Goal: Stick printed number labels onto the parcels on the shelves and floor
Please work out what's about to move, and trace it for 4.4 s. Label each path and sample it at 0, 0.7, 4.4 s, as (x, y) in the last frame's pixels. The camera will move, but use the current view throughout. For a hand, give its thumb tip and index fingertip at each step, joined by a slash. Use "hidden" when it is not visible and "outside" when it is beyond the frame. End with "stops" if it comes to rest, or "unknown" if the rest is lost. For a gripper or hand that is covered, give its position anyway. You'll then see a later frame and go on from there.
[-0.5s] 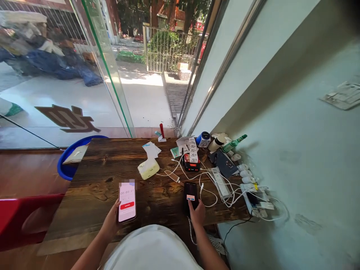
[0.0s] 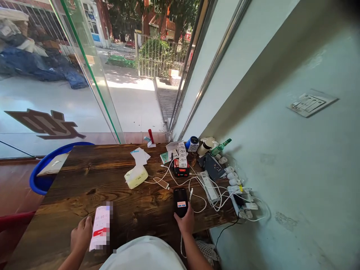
smartphone with white and red screen: (101, 228) (103, 212) (108, 222)
black handheld scanner: (181, 202) (183, 172) (186, 201)
long strip of number labels: (183, 155) (182, 155) (83, 193)
white charging cable: (198, 204) hidden (176, 191)
left hand: (94, 214)/(95, 216) (184, 168)/(180, 159) (107, 235)/(121, 221)
right hand: (177, 210)/(187, 201) (179, 173)/(186, 163) (158, 208)/(154, 205)

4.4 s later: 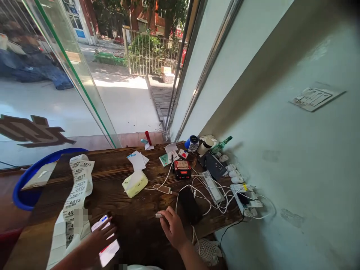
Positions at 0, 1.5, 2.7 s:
smartphone with white and red screen: (106, 240) (152, 216) (161, 204)
white charging cable: (179, 197) (188, 207) (193, 213)
left hand: (106, 252)/(121, 234) (147, 226)/(159, 209) unknown
right hand: (161, 218)/(156, 214) (160, 227)/(162, 227) (159, 211)/(169, 201)

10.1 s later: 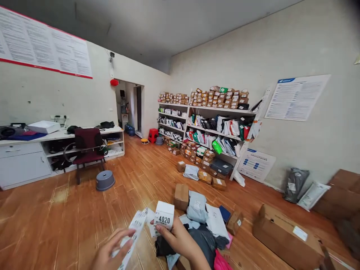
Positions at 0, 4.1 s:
small plain cardboard box: (219, 184) (224, 191)
right hand: (158, 226)/(150, 221) (227, 186)/(228, 187)

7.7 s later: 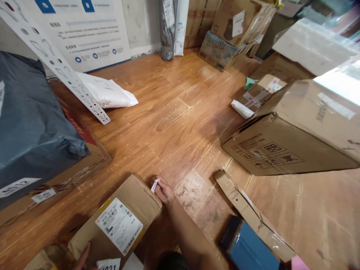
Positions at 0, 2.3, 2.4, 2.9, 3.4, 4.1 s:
small plain cardboard box: (117, 227) (132, 195) stops
number label 4021: hidden outside outside outside outside (83, 248)
right hand: (158, 178)/(157, 180) outside unknown

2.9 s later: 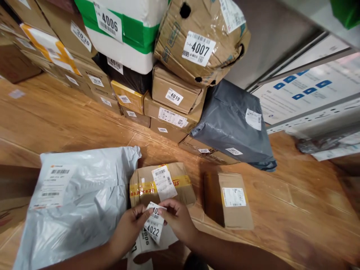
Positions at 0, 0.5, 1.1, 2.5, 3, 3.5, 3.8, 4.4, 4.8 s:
long strip of number labels: (151, 236) (154, 239) (135, 256) (130, 248) outside outside outside (65, 263) outside
number label 4021: (156, 211) (163, 206) (198, 188) hidden hidden hidden hidden hidden hidden
number label 4022: (153, 229) (162, 223) hidden (142, 229) (96, 261) (96, 269) hidden hidden hidden
left hand: (155, 208)/(149, 221) (166, 215)/(167, 212) (129, 242)/(131, 232) (142, 222)/(138, 233) (90, 259)/(96, 266) outside outside (82, 224)/(83, 228) (20, 260)/(48, 264)
right hand: (156, 211)/(157, 210) (167, 200)/(165, 200) (199, 186)/(198, 189) unknown

